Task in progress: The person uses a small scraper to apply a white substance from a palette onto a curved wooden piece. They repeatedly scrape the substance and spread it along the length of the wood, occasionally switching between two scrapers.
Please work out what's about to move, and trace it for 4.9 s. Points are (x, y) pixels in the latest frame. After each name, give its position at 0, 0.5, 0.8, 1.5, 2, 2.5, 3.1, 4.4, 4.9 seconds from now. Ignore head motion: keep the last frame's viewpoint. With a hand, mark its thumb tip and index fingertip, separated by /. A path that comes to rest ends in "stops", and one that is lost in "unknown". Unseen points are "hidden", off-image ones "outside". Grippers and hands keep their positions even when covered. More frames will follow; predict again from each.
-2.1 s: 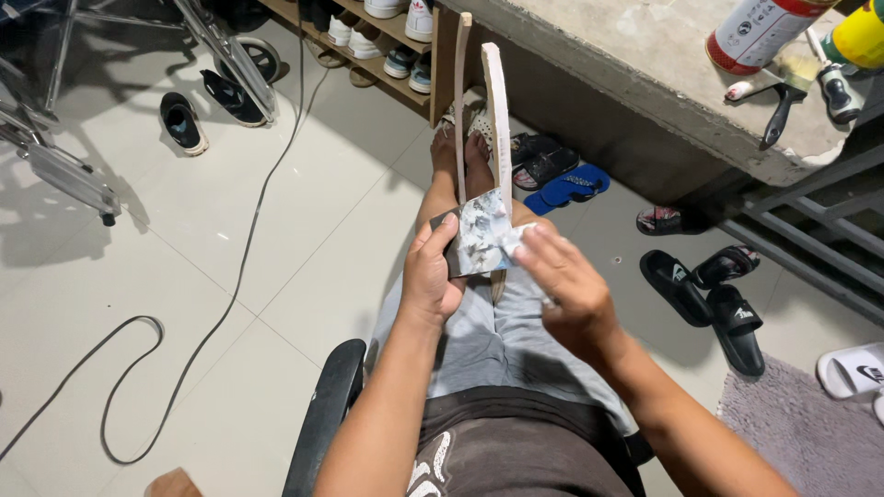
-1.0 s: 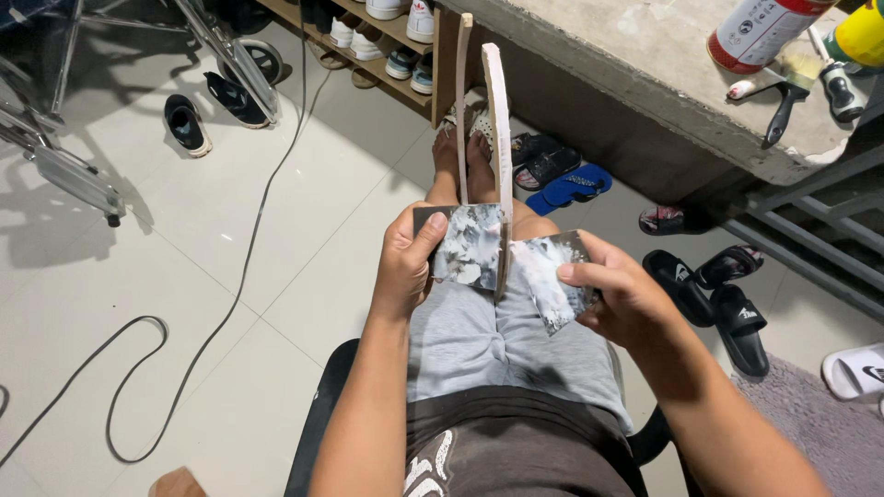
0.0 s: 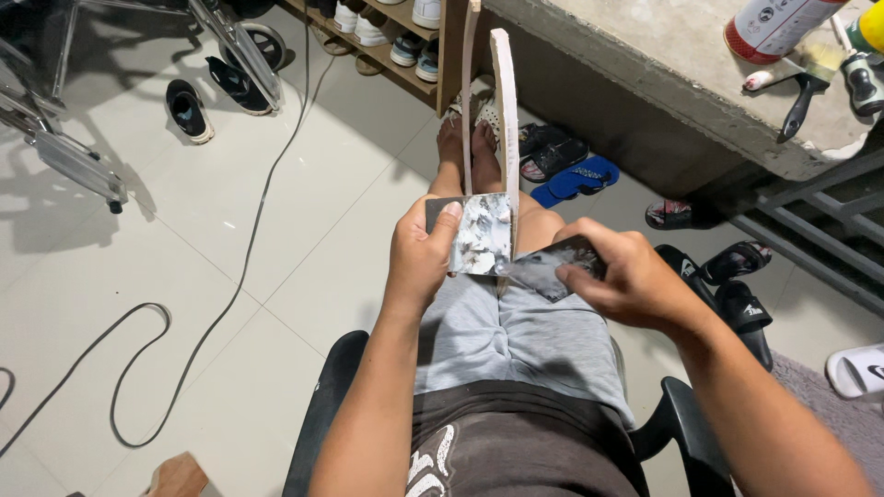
putty-covered metal scraper used as a palette: (471, 233) (454, 239) stops
smeared metal scraper with dark grip: (552, 269) (551, 212) (551, 216) (548, 217) (544, 207) (535, 217) (537, 233) (539, 216) (542, 226)
left hand: (448, 203)/(450, 220) (438, 214)/(437, 223) stops
right hand: (570, 274)/(560, 246) (574, 231)/(533, 217) (565, 235)/(523, 226) (563, 237)/(524, 227) (573, 217)/(531, 200) (545, 229)/(511, 219) (545, 252)/(516, 241) (558, 225)/(529, 204) (568, 237)/(533, 210)

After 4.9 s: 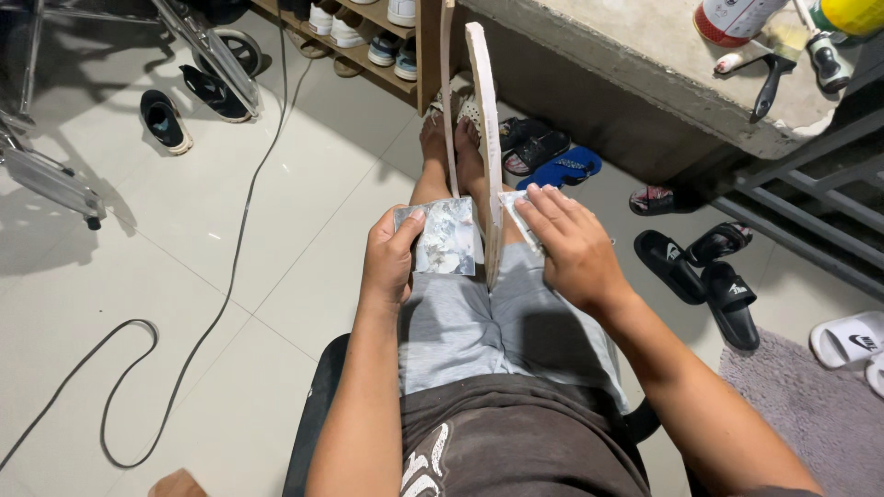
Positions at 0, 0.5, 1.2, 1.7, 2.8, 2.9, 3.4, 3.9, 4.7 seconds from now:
smeared metal scraper with dark grip: (525, 218) (520, 238) (523, 229) (529, 247) (505, 127) (496, 125) (502, 149) (515, 192) (515, 249)
right hand: (552, 228)/(515, 203) (522, 253)/(497, 231) (529, 244)/(497, 224) (540, 260)/(505, 245) (543, 143)/(496, 114) (536, 142)/(487, 109) (525, 159)/(488, 139) (529, 203)/(492, 181) (518, 258)/(494, 238)

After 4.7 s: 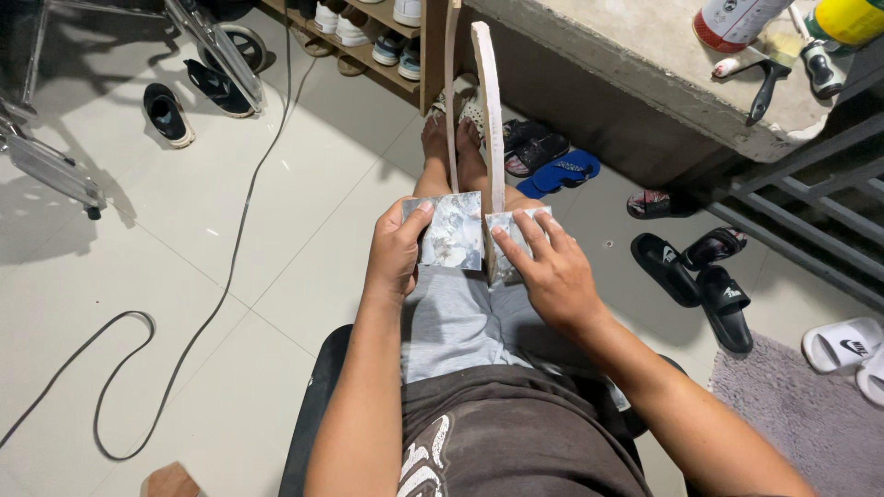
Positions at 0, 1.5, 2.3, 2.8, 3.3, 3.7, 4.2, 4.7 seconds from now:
putty-covered metal scraper used as a palette: (446, 229) (495, 217) (473, 175) (457, 176) (453, 180) (451, 184) (466, 186) (469, 184)
smeared metal scraper with dark grip: (517, 242) (557, 164) (562, 172) (552, 176) (561, 178) (541, 183) (548, 180) (534, 175)
curved wooden piece: (493, 146) (512, 128) (495, 122) (479, 120) stops
left hand: (428, 204)/(427, 211) (488, 187)/(490, 194) (449, 150)/(456, 154) (432, 151)/(440, 159) (431, 159)/(440, 166) (427, 168)/(436, 167) (449, 172)/(458, 167) (456, 170)/(469, 168)
right hand: (520, 251)/(497, 231) (550, 178)/(539, 158) (562, 190)/(550, 177) (554, 183)/(544, 161) (560, 183)/(542, 164) (556, 187)/(530, 175) (552, 183)/(525, 167) (545, 183)/(517, 171)

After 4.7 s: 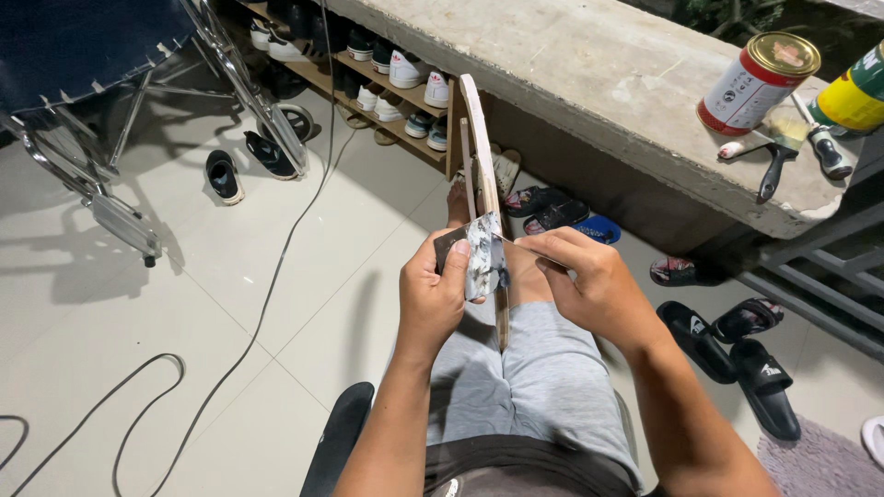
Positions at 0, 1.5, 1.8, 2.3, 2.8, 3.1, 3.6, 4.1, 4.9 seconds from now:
putty-covered metal scraper used as a palette: (474, 255) (521, 294) (519, 294) (525, 294) (525, 296) (524, 297) (529, 301) (516, 310) (518, 308)
smeared metal scraper with dark grip: (532, 250) (514, 176) (521, 182) (522, 178) (524, 196) (523, 203) (536, 223) (522, 219) (549, 219)
curved wooden piece: (488, 196) (500, 201) (498, 193) (504, 192) (505, 195) (504, 195) (509, 193) (498, 193) (505, 186)
left hand: (462, 243)/(474, 241) (514, 292)/(525, 288) (512, 295)/(521, 288) (521, 292)/(525, 293) (519, 293)/(529, 289) (520, 292)/(529, 290) (523, 295)/(528, 293) (507, 301)/(519, 294) (511, 300)/(522, 297)
right hand: (543, 257)/(516, 246) (531, 184)/(498, 184) (563, 190)/(505, 169) (559, 183)/(512, 167) (546, 193)/(514, 187) (541, 207)/(516, 198) (549, 234)/(518, 219) (526, 235)/(512, 207) (551, 229)/(538, 203)

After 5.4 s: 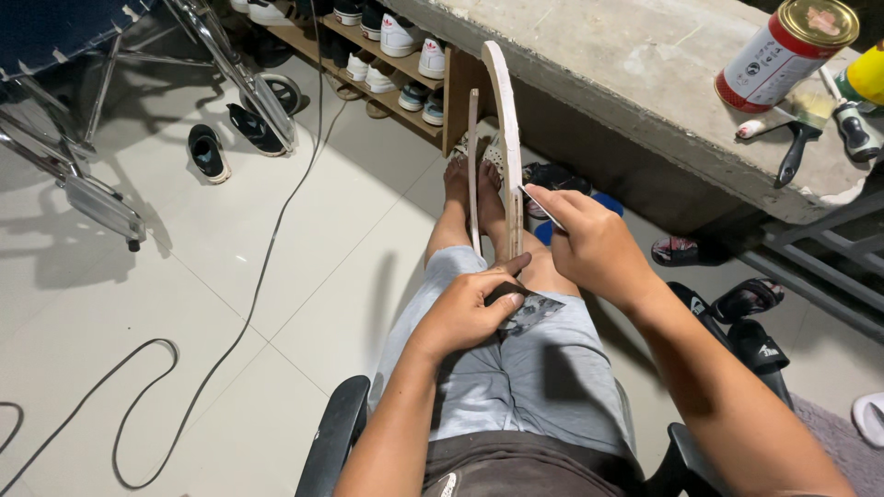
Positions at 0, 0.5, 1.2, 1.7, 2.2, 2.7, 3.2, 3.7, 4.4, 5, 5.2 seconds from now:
putty-covered metal scraper used as a palette: (525, 308) (530, 314) (530, 315) (531, 315) (466, 254) (479, 267) (508, 278) (491, 269) (496, 278) (492, 272) (489, 284)
smeared metal scraper with dark grip: (543, 208) (532, 222) (567, 209) (553, 237) (594, 252) (547, 278) (603, 277) (625, 278) (595, 278) (580, 313) (605, 248)
left hand: (520, 299)/(526, 299) (530, 304)/(522, 306) (527, 307)/(534, 303) (531, 305)/(538, 305) (442, 233)/(448, 224) (455, 236)/(460, 214) (491, 253)/(497, 235) (473, 241)/(466, 196) (482, 250)/(483, 260) (477, 232)/(483, 233) (476, 261)/(481, 263)
right hand: (565, 227)/(529, 191) (556, 237)/(522, 211) (582, 219)/(558, 192) (588, 254)/(548, 226) (583, 272)/(582, 237) (548, 285)/(521, 274) (618, 269)/(596, 237) (623, 282)/(648, 268) (588, 279)/(616, 271) (586, 316)/(587, 300) (600, 253)/(605, 235)

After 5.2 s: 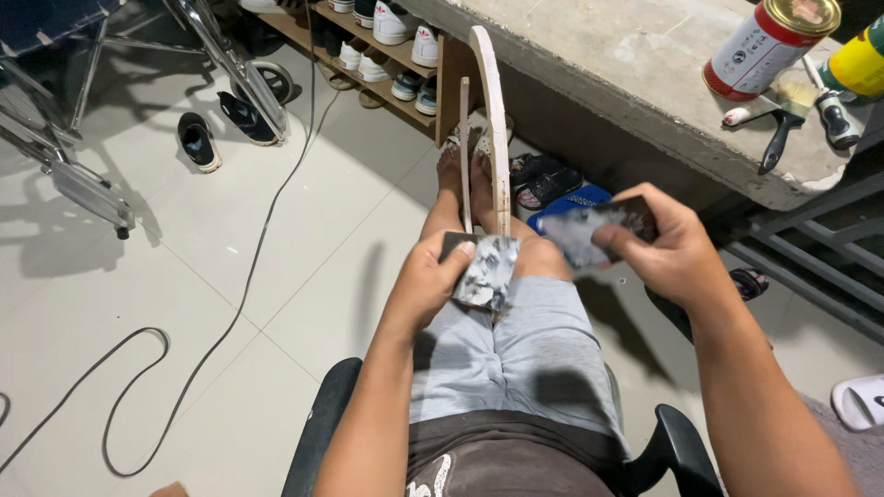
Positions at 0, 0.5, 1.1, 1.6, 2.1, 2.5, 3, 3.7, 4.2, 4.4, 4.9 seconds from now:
putty-covered metal scraper used as a palette: (482, 269) (503, 290) (504, 291) (506, 291) (506, 290) (503, 293) (501, 298) (474, 265) (479, 269) (475, 270) (481, 287)
smeared metal scraper with dark grip: (597, 232) (540, 191) (526, 186) (525, 202) (533, 214) (533, 225) (538, 240) (570, 270) (562, 265) (555, 266) (575, 235)
left hand: (470, 246)/(474, 248) (502, 272)/(505, 267) (501, 276)/(509, 257) (502, 273)/(510, 256) (501, 274)/(507, 269) (500, 273)/(507, 265) (503, 280)/(509, 263) (463, 237)/(467, 249) (471, 243)/(478, 255) (470, 241)/(476, 256) (476, 263)/(479, 273)
right hand: (591, 237)/(597, 219) (551, 200)/(542, 180) (540, 193)/(526, 176) (537, 210)/(511, 199) (544, 222)/(505, 207) (541, 232)/(509, 221) (548, 249)/(522, 245) (570, 271)/(567, 251) (569, 268)/(559, 250) (567, 268)/(547, 253) (579, 239)/(568, 220)

